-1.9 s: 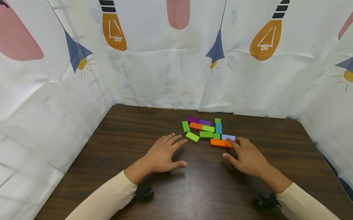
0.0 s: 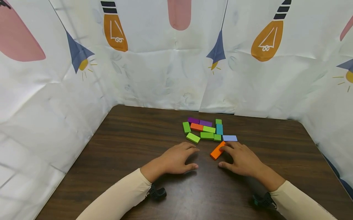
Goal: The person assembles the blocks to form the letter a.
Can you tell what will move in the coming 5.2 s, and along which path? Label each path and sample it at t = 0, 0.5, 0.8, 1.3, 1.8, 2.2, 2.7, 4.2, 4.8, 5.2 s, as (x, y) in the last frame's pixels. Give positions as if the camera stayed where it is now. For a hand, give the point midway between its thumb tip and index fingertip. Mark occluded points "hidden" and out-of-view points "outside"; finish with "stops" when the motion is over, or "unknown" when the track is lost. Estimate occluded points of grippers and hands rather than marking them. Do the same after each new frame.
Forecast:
small green square block: (217, 137) (217, 137) (217, 137) (217, 137) (217, 137) (217, 137) (217, 137) (225, 139) (227, 149) (224, 159)
left hand: (194, 160) (197, 160) (201, 161) (208, 165) stops
right hand: (215, 159) (214, 159) (214, 159) (213, 159) (214, 159) (217, 143) (215, 141) (222, 140) (224, 153) (220, 162)

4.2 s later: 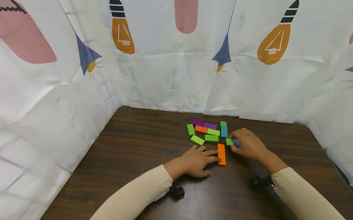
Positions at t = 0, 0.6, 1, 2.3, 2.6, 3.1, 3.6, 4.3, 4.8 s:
long orange block: (222, 155) (222, 155) hidden (222, 154) (222, 155) (222, 154) (222, 153) (223, 150) (224, 147)
small green square block: (229, 142) (232, 153) (229, 162) (222, 169) (222, 169) (222, 169) (222, 167) (224, 163) (225, 160)
right hand: (227, 143) (229, 156) (224, 166) (219, 173) (217, 164) (215, 165) (216, 162) (218, 158) (219, 155)

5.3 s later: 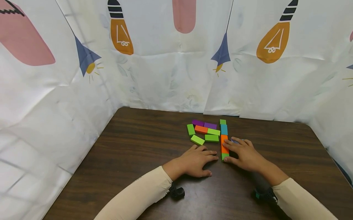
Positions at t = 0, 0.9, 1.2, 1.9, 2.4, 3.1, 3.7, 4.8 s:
left hand: (211, 168) (209, 142) (211, 141) (210, 142) (211, 142) (200, 138) stops

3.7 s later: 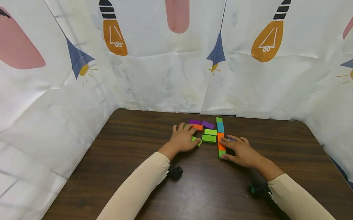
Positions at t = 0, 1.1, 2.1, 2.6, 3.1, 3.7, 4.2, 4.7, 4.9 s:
green rectangular block: (186, 127) (186, 127) (186, 127) (186, 127) (187, 131) (185, 133) (182, 137) (189, 142) (193, 146)
left hand: (194, 135) (196, 136) (192, 137) (182, 133) (180, 134) (179, 136) (176, 139) (181, 146) (185, 149)

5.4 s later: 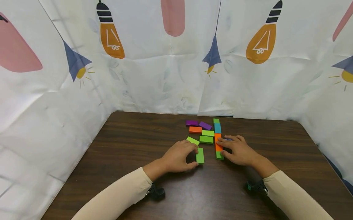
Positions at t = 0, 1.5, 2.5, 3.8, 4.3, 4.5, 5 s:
green rectangular block: (200, 156) (218, 168) (222, 167) stops
left hand: (192, 160) (211, 171) (215, 171) (194, 149) (194, 144) (197, 143) (200, 144)

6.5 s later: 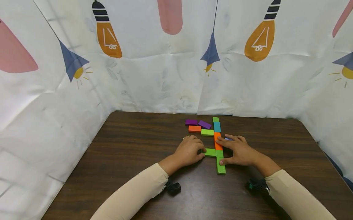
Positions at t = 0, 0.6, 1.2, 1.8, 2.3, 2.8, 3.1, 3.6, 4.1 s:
lime green rectangular block: (185, 138) (185, 138) (185, 138) (189, 142) (188, 146) (190, 150) stops
left hand: (200, 155) (201, 155) (194, 146) (183, 144) (182, 146) (183, 152) (185, 154) stops

